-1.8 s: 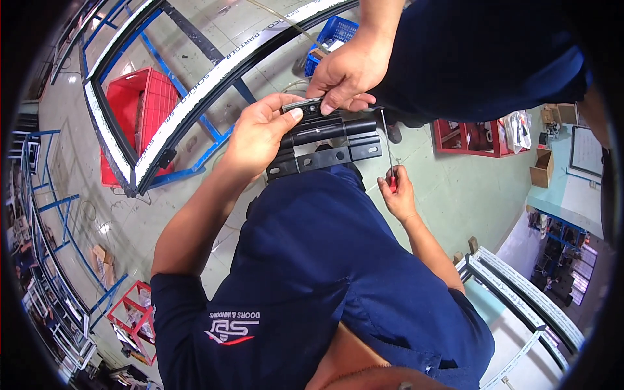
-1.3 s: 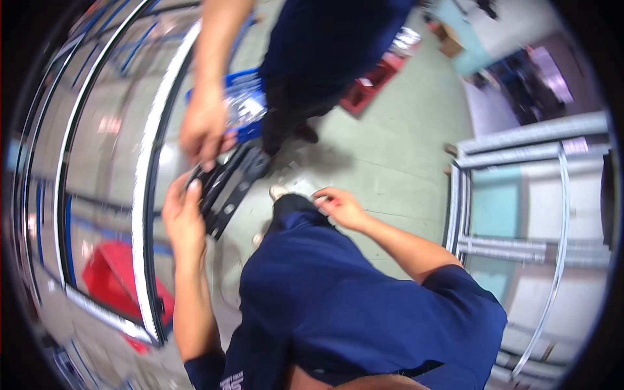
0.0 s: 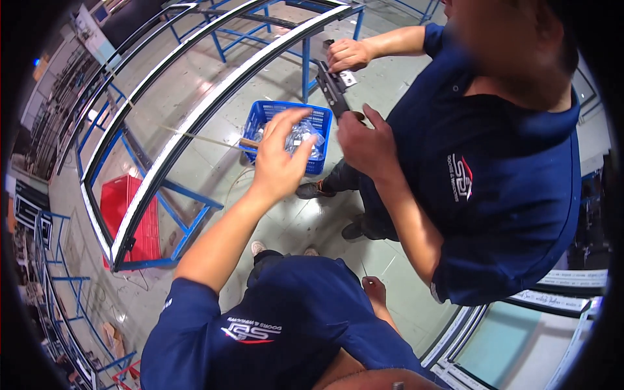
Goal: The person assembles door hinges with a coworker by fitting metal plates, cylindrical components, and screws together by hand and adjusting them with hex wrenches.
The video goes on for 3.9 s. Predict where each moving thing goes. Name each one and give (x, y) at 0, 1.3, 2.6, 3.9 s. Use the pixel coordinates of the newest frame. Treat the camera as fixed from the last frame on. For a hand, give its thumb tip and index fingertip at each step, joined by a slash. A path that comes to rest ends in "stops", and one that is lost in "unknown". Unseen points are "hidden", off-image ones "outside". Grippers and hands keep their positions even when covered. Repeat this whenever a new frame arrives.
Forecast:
red-handled metal file: (366, 275) (367, 273) (290, 256) (344, 312)
left hand: (314, 141)/(311, 115) (223, 243)/(225, 248) (236, 243)/(236, 246) (230, 215)/(233, 218)
right hand: (363, 278)/(364, 277) (360, 283)/(362, 282) (289, 271)/(292, 273) (330, 314)/(334, 318)

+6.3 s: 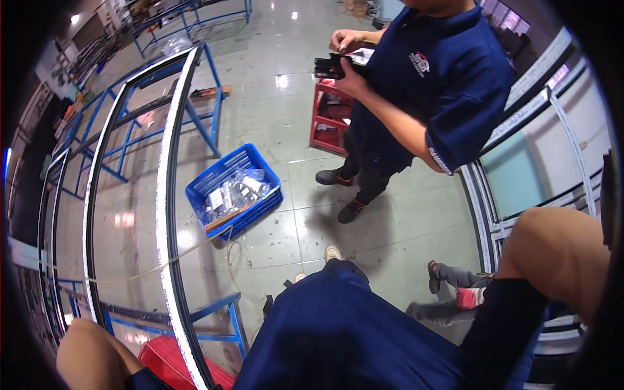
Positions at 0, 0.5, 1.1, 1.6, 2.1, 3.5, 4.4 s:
red-handled metal file: hidden (426, 192) (315, 228) (334, 224) (333, 226) hidden hidden
left hand: (74, 333)/(70, 335) (196, 255)/(197, 259) (232, 277)/(230, 278) (246, 285)/(242, 287) (247, 283)/(243, 284) (255, 216)/(251, 218) (254, 219)/(249, 222)
right hand: (586, 195)/(592, 147) (383, 228)/(392, 213) (314, 268)/(316, 257) (328, 266)/(331, 257) (331, 257)/(335, 250) (373, 75)/(370, 72) (374, 70)/(373, 64)

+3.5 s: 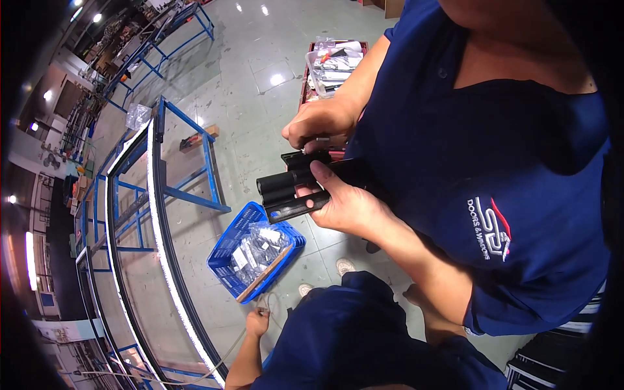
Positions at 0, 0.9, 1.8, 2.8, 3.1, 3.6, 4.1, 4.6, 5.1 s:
left hand: (267, 310)/(265, 311) (267, 313)/(265, 314) (271, 312)/(268, 313) (273, 312)/(270, 314) (276, 306)/(273, 307) (278, 318)/(275, 320) stops
right hand: (320, 164)/(313, 165) (315, 168)/(309, 163) (317, 163)/(298, 157) (300, 146)/(283, 161) (403, 282)/(408, 283) (389, 310)/(392, 306) (367, 244)/(371, 239) (327, 181)/(330, 177) (307, 185)/(314, 176)

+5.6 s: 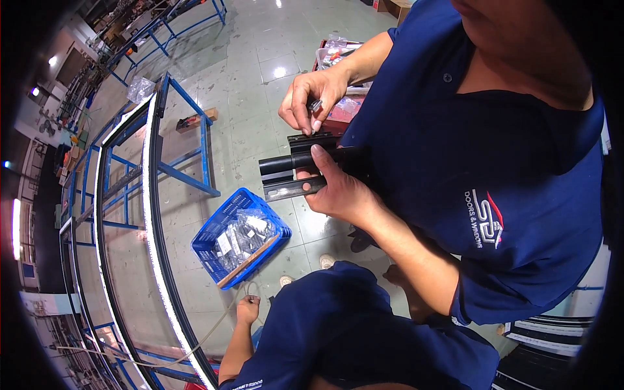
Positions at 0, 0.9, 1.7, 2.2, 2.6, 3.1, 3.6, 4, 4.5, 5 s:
left hand: (258, 297)/(256, 299) (260, 295)/(257, 297) (260, 294)/(256, 296) (259, 294)/(257, 296) (260, 296)/(257, 297) (261, 297)/(258, 299) (249, 278)/(253, 282) (227, 202)/(237, 193) (234, 167)/(251, 166) (258, 155)/(266, 155)
right hand: (316, 168)/(325, 160) (339, 138)/(326, 141) (348, 142)/(338, 134) (317, 158)/(309, 148) (316, 152)/(304, 149) (317, 157)/(308, 159) (314, 163)/(306, 160) (317, 158)/(309, 155) (317, 150)/(303, 153) (319, 152)/(307, 154)

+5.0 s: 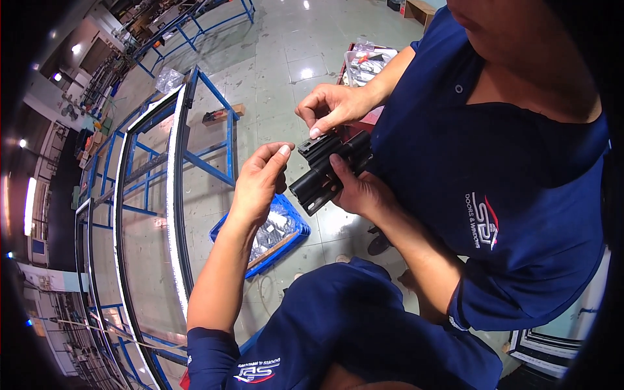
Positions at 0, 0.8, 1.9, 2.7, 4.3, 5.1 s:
black door hinge: (326, 171) (326, 171) (311, 190) (326, 209) (303, 260) (260, 313)
silver metal plate with holes: (315, 142) (315, 142) (316, 183) (311, 190) (271, 264) (233, 319)
left hand: (286, 146)/(294, 148) (300, 146)/(302, 164) (307, 196)/(300, 186) (314, 205)/(306, 202) (278, 269)/(277, 261) (250, 304)/(253, 286)
right hand: (343, 148)/(332, 150) (342, 160)/(330, 156) (398, 280)/(399, 282) (333, 199)/(316, 199) (315, 248)/(301, 232) (265, 281)/(232, 260)

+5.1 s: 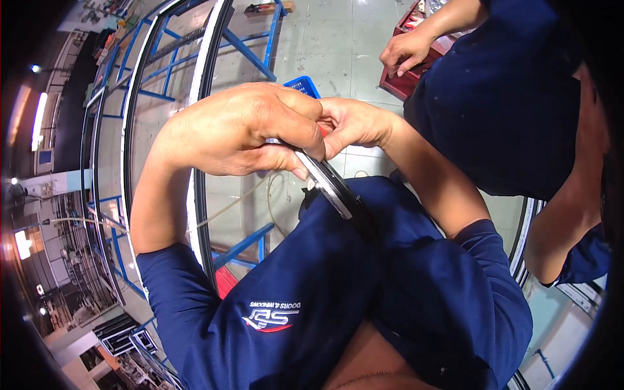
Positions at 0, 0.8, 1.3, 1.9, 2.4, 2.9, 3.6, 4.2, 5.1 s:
black door hinge: (338, 191) (286, 195) (344, 186) (360, 194) (350, 206) (335, 176) (342, 177) (349, 178) (351, 183)
red-handled metal file: (322, 131) (315, 103) (350, 98) (384, 95) (329, 135) (322, 128) (343, 132) (350, 136) (351, 142)
silver metal plate with holes: (324, 183) (243, 168) (348, 158) (371, 162) (365, 173) (347, 161) (325, 146) (331, 147) (339, 152)
left hand: (304, 181)/(312, 158) (239, 159)/(274, 139) (335, 153)/(345, 142) (356, 158)/(363, 158) (352, 166)/(365, 151) (326, 179)/(319, 152) (320, 154)/(323, 161) (328, 163)/(329, 154) (327, 156)/(330, 162)
right hand: (322, 159)/(276, 127) (297, 148)/(276, 118) (334, 144)/(311, 114) (377, 164)/(367, 140) (357, 174)/(350, 170) (354, 157)/(353, 155) (341, 144)/(345, 144) (350, 134)/(353, 143) (358, 136)/(366, 149)

